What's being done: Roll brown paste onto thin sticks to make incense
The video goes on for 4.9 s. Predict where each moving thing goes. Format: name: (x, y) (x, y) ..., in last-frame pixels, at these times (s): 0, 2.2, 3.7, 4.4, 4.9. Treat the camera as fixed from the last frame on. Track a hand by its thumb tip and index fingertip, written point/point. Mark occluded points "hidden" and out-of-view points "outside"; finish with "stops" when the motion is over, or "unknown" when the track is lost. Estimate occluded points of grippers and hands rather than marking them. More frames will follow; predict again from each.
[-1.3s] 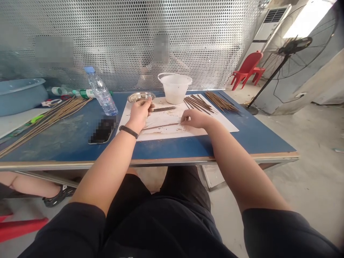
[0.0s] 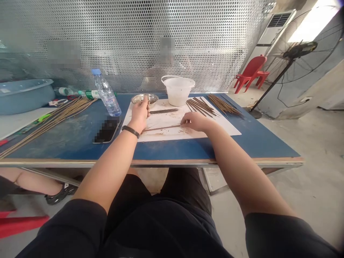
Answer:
paste-coated incense stick: (163, 128) (194, 113) hidden hidden hidden
left hand: (148, 93)/(147, 104) (140, 97)/(141, 105) (170, 119)/(160, 126) (146, 106)/(142, 97) (141, 100)/(141, 106)
right hand: (184, 125)/(183, 127) (201, 112)/(203, 111) (152, 90)/(149, 92) (141, 102)/(143, 103) (148, 102)/(148, 99)

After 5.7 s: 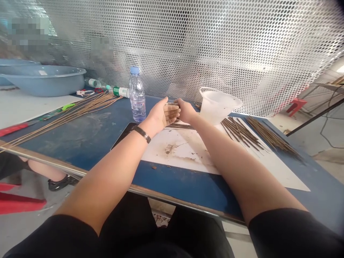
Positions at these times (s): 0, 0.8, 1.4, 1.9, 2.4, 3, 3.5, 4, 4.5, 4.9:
large lump of brown paste: hidden (198, 114) (202, 128) (199, 128) (198, 129) stops
left hand: (171, 95)/(176, 106) (186, 115)/(183, 116) (189, 130)/(183, 132) (189, 134)/(185, 136) (189, 135)/(187, 137) (192, 135)/(187, 137) (190, 135)/(185, 136) (189, 135)/(189, 136) (187, 134)/(187, 135) (187, 134)/(184, 136)
right hand: (175, 114)/(173, 106) (198, 113)/(204, 115) (204, 124)/(206, 126) (200, 125)/(203, 127) (198, 127)/(201, 127) (198, 128)/(201, 130) (198, 128)/(201, 129) (196, 131)/(201, 131) stops

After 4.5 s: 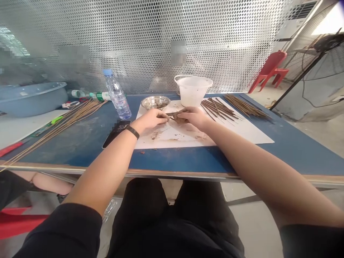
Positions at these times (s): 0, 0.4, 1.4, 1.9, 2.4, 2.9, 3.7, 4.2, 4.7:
large lump of brown paste: (179, 117) (179, 116) (176, 120) (177, 110) (176, 108) (177, 109) (169, 115) (158, 110) (158, 111)
left hand: (169, 121)/(170, 121) (169, 120)/(167, 123) (172, 126)/(170, 121) (174, 113)/(169, 115) (170, 110)/(167, 110) (156, 90)/(155, 96) (167, 99)/(172, 107) (160, 99)/(161, 103) (160, 101)/(159, 103)
right hand: (175, 116)/(179, 117) (176, 116)/(179, 116) (175, 121)/(181, 121) (176, 107)/(178, 113) (175, 105)/(178, 112) (175, 105)/(178, 112) (180, 105)/(180, 112) (186, 115)/(184, 116) (188, 113)/(184, 113)

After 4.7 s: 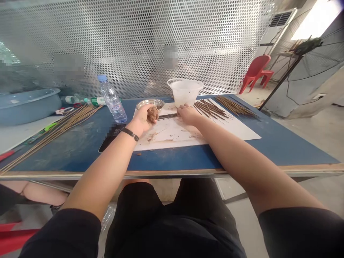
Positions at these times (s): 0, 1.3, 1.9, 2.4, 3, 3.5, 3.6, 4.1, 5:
large lump of brown paste: (153, 114) (163, 118) (165, 118) (166, 120) (162, 116) (163, 120) (163, 121) (161, 121) (153, 105)
left hand: (154, 104)/(154, 107) (166, 107)/(164, 115) (168, 108)/(163, 120) (170, 111)/(166, 118) (166, 105)/(164, 112) (166, 112)/(164, 113) (168, 112)/(165, 114) (169, 113)/(166, 115) (153, 106)/(150, 105)
right hand: (182, 115)/(178, 116) (160, 123)/(164, 118) (162, 119)/(166, 121) (162, 117)/(164, 120) (170, 105)/(170, 111) (163, 119)/(167, 118) (163, 120)/(169, 120) (168, 114)/(169, 117) (169, 114)/(177, 118)

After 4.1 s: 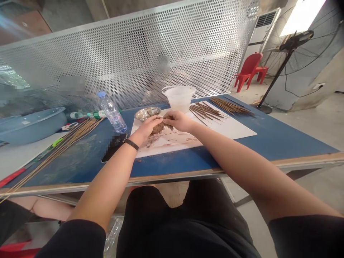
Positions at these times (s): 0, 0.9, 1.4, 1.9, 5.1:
large lump of brown paste: (158, 128) (150, 113) (147, 116) stops
small piece of brown paste: hidden (175, 125) (170, 123) (169, 123) hidden
left hand: (165, 119)/(163, 122) (150, 114)/(147, 113) (166, 120)/(165, 123) (169, 121)/(167, 125) unknown
right hand: (164, 120)/(166, 123) (165, 120)/(174, 123) (166, 118)/(170, 122) (162, 131)/(166, 126) (133, 133)/(128, 108)

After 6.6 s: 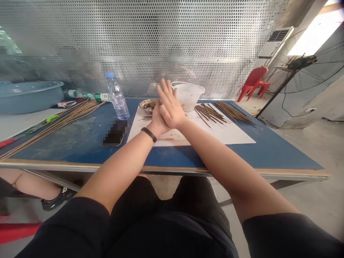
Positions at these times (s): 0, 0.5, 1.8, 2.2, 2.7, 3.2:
small piece of brown paste: hidden (170, 109) (172, 124) (171, 124) (172, 122) (170, 120)
left hand: (165, 100)/(178, 96) (167, 107)/(168, 106) (160, 105)/(154, 105) (156, 104)/(153, 101) (158, 111)/(156, 110) (168, 131)/(168, 129)
right hand: (160, 102)/(160, 83) (174, 106)/(174, 108) (172, 128)/(172, 128) (172, 129)/(172, 130) (172, 126)/(170, 126) (172, 123)/(170, 119)

